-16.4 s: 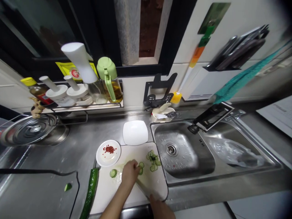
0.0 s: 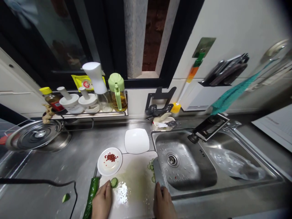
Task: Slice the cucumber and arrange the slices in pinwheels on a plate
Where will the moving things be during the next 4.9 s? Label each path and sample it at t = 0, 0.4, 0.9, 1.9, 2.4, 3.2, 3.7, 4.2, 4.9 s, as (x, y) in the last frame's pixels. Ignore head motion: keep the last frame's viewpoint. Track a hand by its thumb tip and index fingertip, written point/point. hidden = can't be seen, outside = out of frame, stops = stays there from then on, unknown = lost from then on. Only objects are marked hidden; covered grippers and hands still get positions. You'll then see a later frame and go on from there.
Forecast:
white square plate: (137, 141) (137, 141) (137, 141) (138, 177) (137, 184) stops
thin cucumber slice: hidden hidden hidden hidden hidden (114, 181) (114, 181) (118, 183) (134, 178)
left hand: (109, 185)/(110, 182) (125, 159)/(123, 156) (129, 145)/(126, 145) (123, 185)/(120, 178) (122, 192)/(119, 185) (112, 182)/(110, 178) (111, 184)/(113, 180) (117, 180)/(117, 183) (134, 171)/(133, 177)
right hand: (161, 198)/(156, 183) (153, 163)/(151, 158) unknown

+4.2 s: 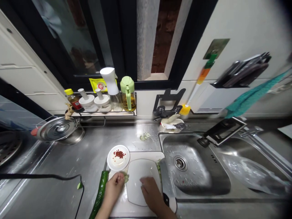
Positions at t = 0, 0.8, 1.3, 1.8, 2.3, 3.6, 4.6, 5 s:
thin cucumber slice: (126, 178) (141, 176) (144, 170) (143, 167) stops
thin cucumber slice: hidden hidden hidden hidden hidden hidden (122, 178) (132, 178)
left hand: (125, 176)/(124, 179) (141, 169)/(139, 175) (141, 168)/(142, 168) (139, 163)/(141, 164) (139, 164)/(143, 161) (136, 172)/(141, 165) (119, 178)/(120, 178) (132, 177)/(130, 180)
right hand: (145, 187)/(139, 182) (144, 176)/(143, 178) (148, 173)/(146, 172) (149, 168)/(146, 169) (148, 170)/(145, 171) (149, 179)/(143, 173) (148, 189)/(143, 183) (143, 181)/(139, 177)

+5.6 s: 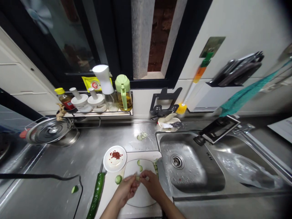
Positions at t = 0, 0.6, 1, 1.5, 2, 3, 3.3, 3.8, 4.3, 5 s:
thin cucumber slice: (138, 178) (141, 173) (140, 167) stops
thin cucumber slice: hidden hidden hidden hidden hidden hidden hidden (119, 179) (119, 179) (142, 184)
left hand: (137, 172)/(137, 179) (139, 174)/(138, 172) (135, 167)/(137, 166) (135, 167)/(137, 167) (136, 167)/(138, 168) (136, 167)/(138, 168) (128, 169)/(130, 168) (115, 181)/(115, 176) (117, 180)/(117, 182) (142, 177)/(140, 185)
right hand: (141, 178)/(141, 180) (145, 173)/(144, 175) (143, 162)/(142, 164) (142, 160)/(142, 163) (142, 161)/(142, 163) (143, 163)/(142, 165) (149, 170)/(147, 173) (148, 189)/(145, 192) (146, 191)/(143, 195) (146, 183)/(146, 186)

